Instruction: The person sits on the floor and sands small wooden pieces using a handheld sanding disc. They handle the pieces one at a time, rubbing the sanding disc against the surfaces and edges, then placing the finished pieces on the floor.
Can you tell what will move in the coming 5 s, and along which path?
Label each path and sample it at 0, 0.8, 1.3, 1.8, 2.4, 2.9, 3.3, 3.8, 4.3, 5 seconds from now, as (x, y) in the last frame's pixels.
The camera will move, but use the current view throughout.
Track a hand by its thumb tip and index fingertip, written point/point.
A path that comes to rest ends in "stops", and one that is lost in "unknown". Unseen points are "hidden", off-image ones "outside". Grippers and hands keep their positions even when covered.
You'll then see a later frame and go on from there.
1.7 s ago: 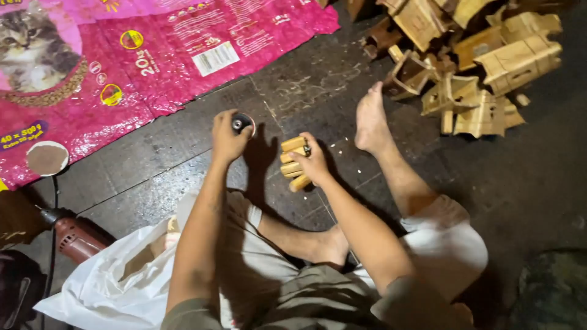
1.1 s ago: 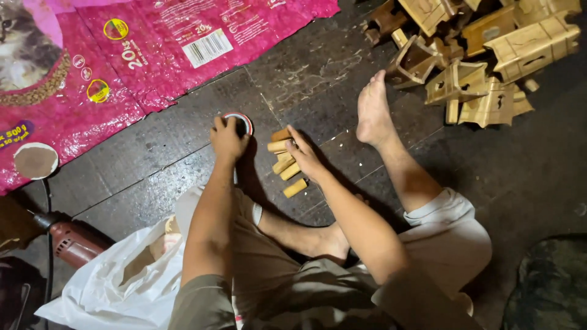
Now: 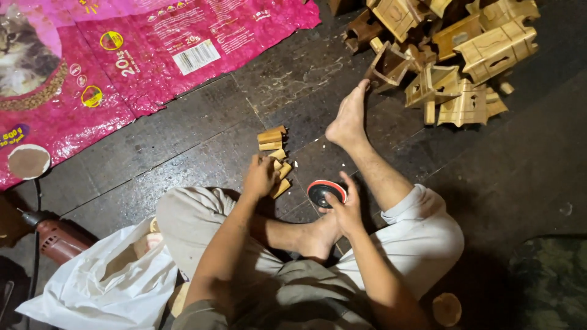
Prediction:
red and black sanding disc: (327, 193) (331, 204) (328, 210) (331, 220) (345, 196) (314, 221) (333, 183) (330, 184) (341, 198) (309, 178)
small tan wooden piece: (273, 165) (304, 196) (314, 205) (318, 204) (301, 188) (303, 194) (318, 215) (318, 208) (296, 185) (300, 200)
left hand: (279, 173)/(274, 160) (296, 177)/(305, 165) (310, 194)/(320, 176) (309, 189)/(325, 171) (288, 170)/(299, 155) (293, 176)/(304, 177) (312, 187)/(324, 186) (309, 182)/(322, 174) (282, 164)/(292, 155) (290, 173)/(294, 180)
right hand: (327, 193)/(345, 171) (330, 216)/(346, 190) (335, 212)/(334, 181) (337, 226)/(336, 199) (359, 195)/(355, 166) (316, 222)/(320, 198) (340, 180)/(342, 162) (326, 182)/(334, 167) (354, 202)/(357, 175) (317, 176)/(317, 161)

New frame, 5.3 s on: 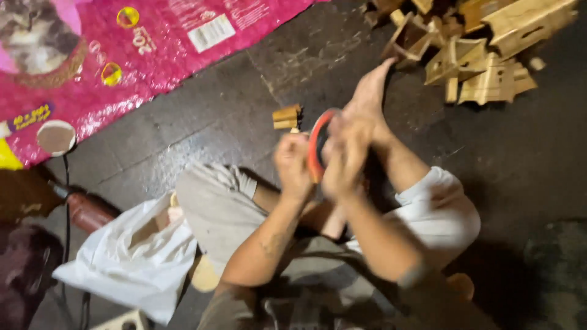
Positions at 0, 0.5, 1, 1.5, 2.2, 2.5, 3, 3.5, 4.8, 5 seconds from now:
red and black sanding disc: (323, 144) (348, 151) (311, 177) (314, 167) (333, 163) (325, 173) (320, 168) (323, 147) (330, 150) (307, 200)
small tan wooden piece: (315, 167) (280, 151) (296, 146) (303, 157) (297, 149) (305, 159) (308, 154) (300, 175) (314, 183) (289, 151)
left hand: (304, 139)/(307, 146) (277, 129)/(288, 124) (295, 130)/(300, 134) (303, 135)/(311, 140) (292, 128)/(298, 110) (302, 135)/(307, 137) (301, 133)/(314, 131) (305, 142)/(322, 143) (303, 150)/(326, 152) (275, 120)/(296, 110)
right hand: (337, 141)/(340, 124) (363, 143)/(360, 129) (318, 170)/(318, 158) (330, 153)/(324, 142) (346, 157)/(342, 148) (331, 168)/(331, 157) (334, 156)/(336, 145) (337, 136)/(338, 121) (339, 148)/(340, 139) (313, 198)/(313, 187)

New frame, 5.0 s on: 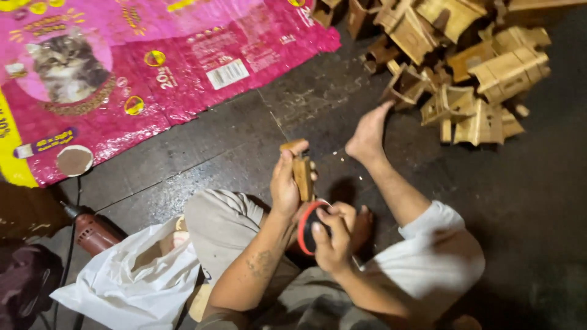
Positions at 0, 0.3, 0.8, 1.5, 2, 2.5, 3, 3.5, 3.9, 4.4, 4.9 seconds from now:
red and black sanding disc: (313, 227) (326, 215) (351, 150) (386, 206) (379, 200) (359, 197) (335, 185) (358, 172) (323, 218) (347, 217) (322, 226)
small tan wooden piece: (303, 178) (316, 185) (323, 206) (333, 158) (348, 165) stops
small yellow wooden piece: hidden hidden (307, 180) (306, 178) (306, 178) (329, 185) (322, 201) (336, 208) (322, 182) (314, 185) (312, 186)
left hand: (286, 151)/(305, 144) (296, 162)/(320, 165) (315, 177)/(335, 179) (340, 161)/(330, 138) (306, 186)/(303, 173) (325, 171)/(337, 160) (313, 174)/(324, 158) (332, 187)/(344, 169) (315, 171)/(325, 152) (301, 169)/(311, 148) (296, 170)/(304, 156)
right hand: (318, 226)/(319, 216) (330, 215)/(331, 201) (358, 143)/(360, 145) (397, 193)/(383, 198) (395, 192)/(377, 191) (369, 190)/(370, 185) (343, 183)/(341, 161) (366, 170)/(369, 146) (330, 218)/(330, 191) (354, 218)/(355, 190) (331, 224)/(326, 198)

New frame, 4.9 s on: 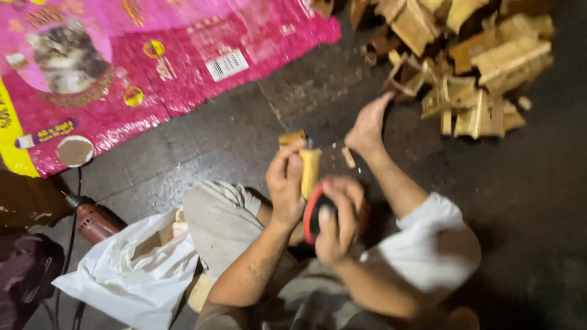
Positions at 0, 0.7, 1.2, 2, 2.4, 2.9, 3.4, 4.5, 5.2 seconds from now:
red and black sanding disc: (318, 212) (345, 181) (334, 193) (348, 185) (328, 204) (371, 150) (332, 181) (341, 182) (359, 150)
small yellow wooden piece: (309, 172) (330, 190) (328, 176) (333, 187) (323, 174) (334, 194) (322, 183) (322, 191) (334, 192)
left hand: (293, 155)/(302, 142) (321, 170)/(330, 162) (323, 167)/(328, 156) (321, 171)/(333, 163) (309, 159)/(319, 149) (323, 176)/(336, 169) (310, 163)/(321, 159) (316, 172)/(326, 186) (328, 176)/(343, 178)
right hand: (327, 209)/(322, 185) (359, 175)/(371, 152) (340, 192)/(343, 166) (360, 189)/(361, 163) (336, 204)/(336, 180) (382, 150)/(389, 124) (340, 176)/(350, 159) (347, 182)/(346, 154) (366, 148)/(370, 121)

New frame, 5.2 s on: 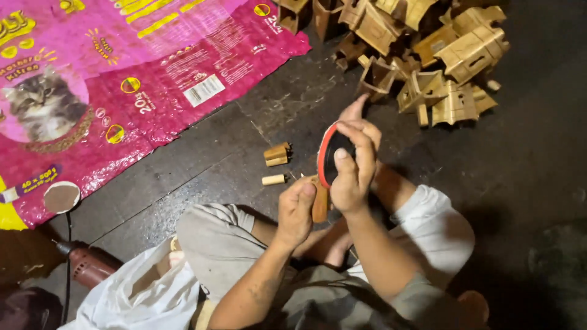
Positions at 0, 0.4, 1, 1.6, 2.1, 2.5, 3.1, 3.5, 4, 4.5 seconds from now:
red and black sanding disc: (334, 155) (319, 185) (316, 196) (295, 190) (316, 171) (322, 195) (318, 197) (325, 193) (330, 174) (346, 162)
small yellow wooden piece: (319, 199) (308, 190) (304, 186) (279, 179) (306, 186) (311, 174) (309, 181) (315, 175) (313, 181) (298, 184)
left hand: (310, 184)/(325, 183) (299, 173)/(320, 181) (296, 180)/(313, 185) (277, 171)/(282, 166) (298, 166)/(305, 165) (301, 159)/(308, 146) (301, 162)/(307, 150) (306, 157)/(319, 150) (305, 164)/(321, 157) (285, 165)/(305, 162)
right hand: (340, 151)/(340, 125) (329, 183)/(326, 163) (324, 192)/(318, 175) (300, 186)/(293, 164) (325, 164)/(322, 148) (325, 193)/(329, 167) (327, 195)/(327, 174) (330, 190)/(343, 187) (337, 165)/(355, 155) (357, 160)/(368, 156)

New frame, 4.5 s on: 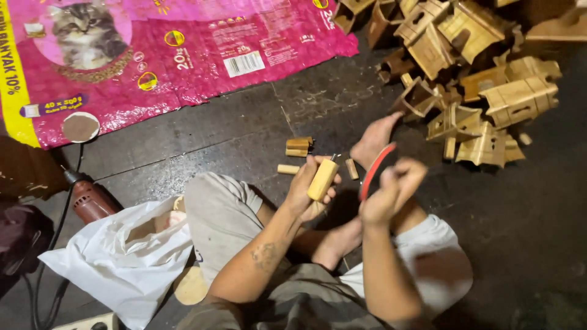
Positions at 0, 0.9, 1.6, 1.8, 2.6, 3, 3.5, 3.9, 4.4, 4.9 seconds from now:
red and black sanding disc: (376, 171) (359, 201) (390, 219) (382, 216) (347, 212) (352, 201) (351, 206) (364, 192) (350, 210) (351, 189)
small yellow wooden piece: (322, 180) (349, 174) (375, 165) (375, 165) (375, 165) (375, 165) (375, 165) (375, 165) (375, 165) hidden
small yellow wooden piece: hidden hidden hidden (308, 194) (335, 194) (339, 202) (347, 179) (352, 192) (330, 171) (340, 192)
left hand: (312, 158)/(332, 161) (308, 166)/(312, 159) (331, 187)/(335, 164) (301, 202)/(306, 190) (320, 172)/(335, 172) (335, 181)/(343, 181) (333, 159)/(344, 157) (346, 167)/(353, 168) (328, 155)/(331, 141) (343, 176)/(350, 164)
right hand: (388, 173)/(399, 172) (368, 195)/(373, 189) (405, 213)/(395, 207) (404, 211)/(383, 204) (346, 210)/(355, 191) (361, 195)/(365, 181) (362, 198)/(363, 180) (374, 189)/(378, 171) (357, 208)/(361, 184) (362, 185)/(365, 167)

